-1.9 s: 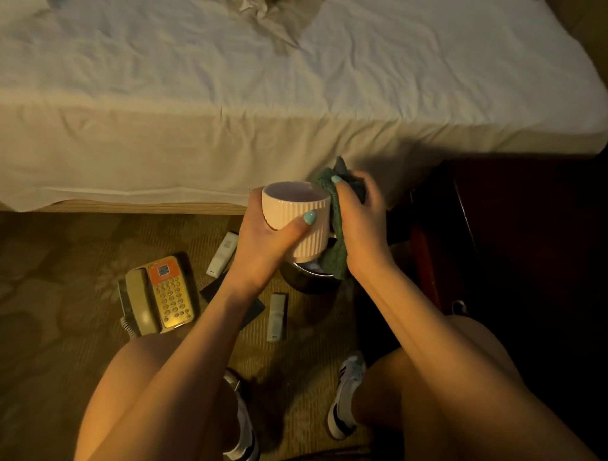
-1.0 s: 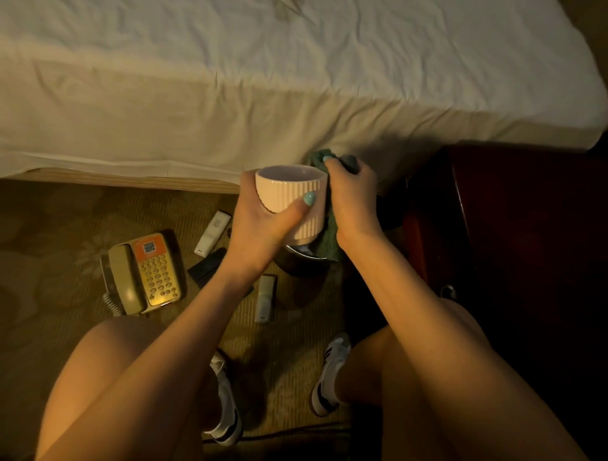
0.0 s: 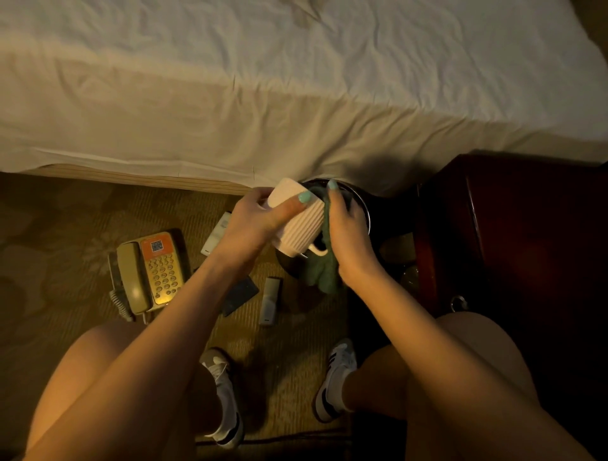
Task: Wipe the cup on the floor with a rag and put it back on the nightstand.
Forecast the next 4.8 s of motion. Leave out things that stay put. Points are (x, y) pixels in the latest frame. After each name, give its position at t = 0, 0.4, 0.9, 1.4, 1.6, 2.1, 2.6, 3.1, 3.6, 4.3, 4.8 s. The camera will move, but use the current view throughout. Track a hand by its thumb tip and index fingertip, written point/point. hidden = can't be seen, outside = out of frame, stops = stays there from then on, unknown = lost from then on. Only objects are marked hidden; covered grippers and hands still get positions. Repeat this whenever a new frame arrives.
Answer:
pink ribbed mug: (295, 219) (306, 202) (321, 200) (325, 197) (306, 189) (327, 194) (333, 208) (311, 192) (307, 188) (343, 215) (305, 186)
green rag: (324, 255) (344, 213) (345, 208) (346, 206) (331, 184) (353, 198) (362, 181) (347, 169) (334, 183) (371, 199) (322, 205)
left hand: (309, 205)/(293, 190) (309, 190)/(306, 193) (304, 184)/(324, 201) (324, 193)/(304, 170) (327, 202)/(311, 163) (310, 177)/(336, 190) (319, 178)/(313, 180) (311, 177)/(310, 180) (294, 171)/(326, 174) (343, 201)/(348, 207) (317, 184)/(325, 186)
right hand: (326, 184)/(316, 195) (353, 168)/(319, 176) (348, 157)/(324, 171) (345, 163)/(333, 169) (321, 181)/(335, 162) (364, 151)/(333, 164) (366, 154)/(355, 181) (344, 156)/(374, 121) (340, 164)/(340, 138) (380, 149)/(370, 178) (326, 172)/(335, 152)

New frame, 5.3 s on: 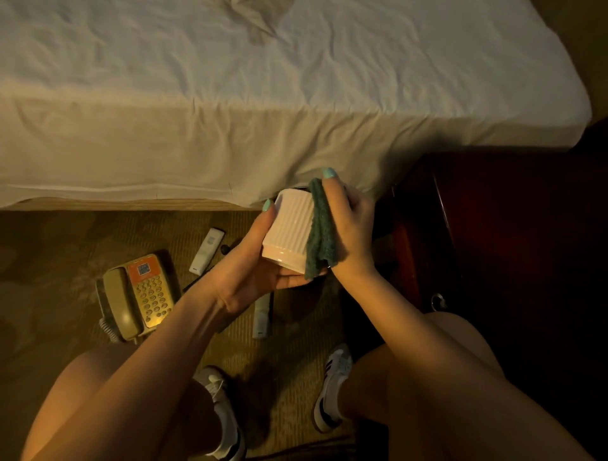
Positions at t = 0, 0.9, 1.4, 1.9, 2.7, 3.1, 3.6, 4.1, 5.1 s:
pink ribbed mug: (290, 230) (286, 221) (284, 211) (269, 212) (277, 218) (276, 215) (276, 218) (273, 223) (269, 218)
green rag: (320, 228) (315, 212) (309, 216) (283, 237) (291, 248) (293, 241) (310, 222) (291, 238) (288, 252)
left hand: (288, 202)/(319, 222) (267, 188)/(303, 202) (286, 207)/(283, 203) (249, 192)/(292, 209) (260, 192)/(300, 214) (255, 191)/(299, 206) (252, 186)/(290, 198) (256, 186)/(299, 211) (251, 185)/(282, 213)
right hand: (323, 172)/(325, 212) (320, 180)/(299, 183) (324, 174)/(309, 215) (289, 230)/(282, 199) (292, 231)/(286, 224) (298, 230)/(284, 205) (309, 218)/(308, 188) (293, 225)/(289, 193) (268, 248)/(262, 236)

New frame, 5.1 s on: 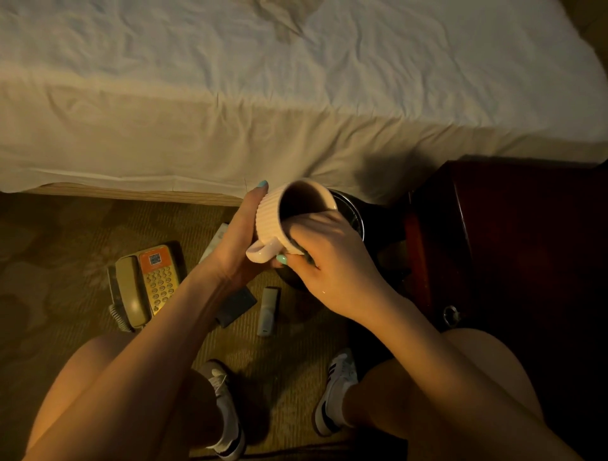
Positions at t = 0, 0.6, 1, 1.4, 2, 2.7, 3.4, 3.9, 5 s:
pink ribbed mug: (288, 217) (313, 212) (299, 208) (312, 208) (303, 206) (310, 208) (303, 205) (302, 205) (308, 204)
green rag: (304, 252) (344, 269) (346, 265) (349, 260) (368, 204) (362, 215) (330, 213) (330, 215) (339, 198)
left hand: (271, 183)/(301, 213) (313, 208)/(301, 178) (279, 188)/(323, 201) (324, 215)/(299, 171) (303, 200)/(289, 167) (310, 199)/(296, 171) (299, 194)/(295, 170) (299, 193)/(299, 173) (282, 182)/(325, 194)
right hand: (285, 247)/(280, 235) (327, 192)/(318, 189) (293, 218)/(291, 193) (336, 189)/(320, 191) (384, 179)/(378, 179) (387, 177)/(378, 173) (331, 197)/(321, 193) (315, 209)/(332, 181) (301, 208)/(296, 198)

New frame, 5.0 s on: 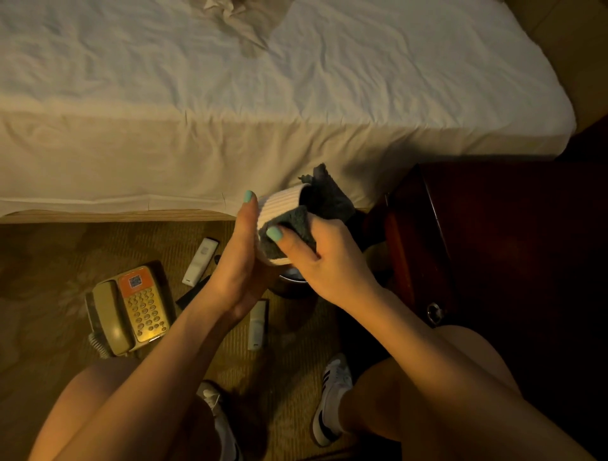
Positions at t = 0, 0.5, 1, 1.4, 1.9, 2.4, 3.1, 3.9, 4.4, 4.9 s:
pink ribbed mug: (283, 217) (287, 226) (283, 239) (283, 232) (293, 237) (289, 233) (273, 244) (269, 247) (264, 237) (259, 251)
green rag: (312, 209) (309, 215) (297, 237) (306, 217) (311, 222) (319, 218) (299, 241) (291, 245) (289, 238) (286, 250)
left hand: (254, 197)/(300, 205) (296, 231)/(272, 183) (258, 202)/(299, 215) (290, 230)/(267, 190) (268, 203)/(294, 218) (287, 212)/(278, 204) (262, 214)/(296, 231) (257, 217)/(287, 235) (247, 206)/(282, 225) (247, 217)/(273, 237)
right hand: (274, 223)/(269, 212) (302, 198)/(286, 203) (282, 233)/(270, 231) (298, 197)/(277, 209) (301, 209)/(285, 223) (307, 195)/(281, 213) (257, 280)/(261, 244) (252, 287)/(265, 261) (258, 281)/(262, 253) (254, 296)/(269, 274)

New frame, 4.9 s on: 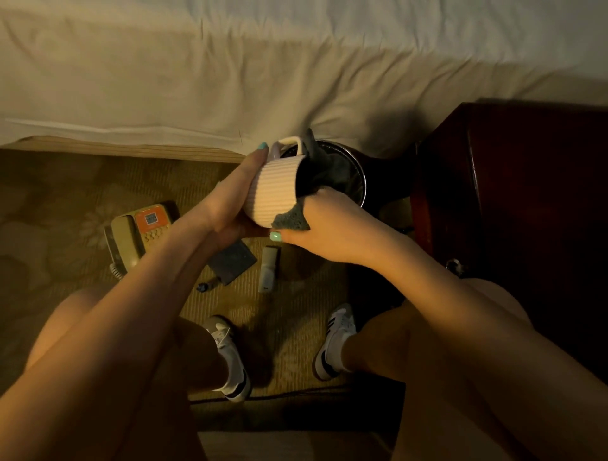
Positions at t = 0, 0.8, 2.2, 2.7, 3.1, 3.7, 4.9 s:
pink ribbed mug: (276, 188) (294, 154) (442, 203) hidden outside outside outside
green rag: (306, 188) (383, 151) (449, 184) outside outside outside outside
left hand: (267, 148)/(292, 175) (260, 124)/(306, 143) (414, 220)/(379, 152) outside outside outside outside
right hand: (270, 233)/(286, 214) (373, 129)/(388, 113) (454, 157)/(451, 157) outside outside outside outside

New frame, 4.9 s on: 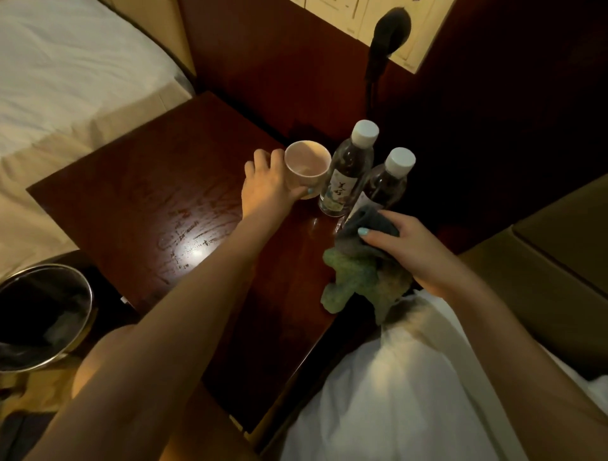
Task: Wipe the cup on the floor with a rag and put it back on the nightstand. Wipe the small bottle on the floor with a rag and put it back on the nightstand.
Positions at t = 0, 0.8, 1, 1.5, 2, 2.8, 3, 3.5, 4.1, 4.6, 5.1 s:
green rag: (366, 266) (269, 246) (132, 280) outside (33, 457) (71, 431) (53, 442) outside outside outside outside
left hand: (309, 186)/(278, 156) (195, 200)/(162, 154) (32, 258)/outside outside outside outside outside outside outside outside outside
right hand: (358, 230)/(348, 219) (248, 204)/(250, 207) (88, 234)/(82, 233) outside (13, 447)/(28, 433) (53, 422)/(55, 418) (32, 435)/(33, 433) outside outside outside outside

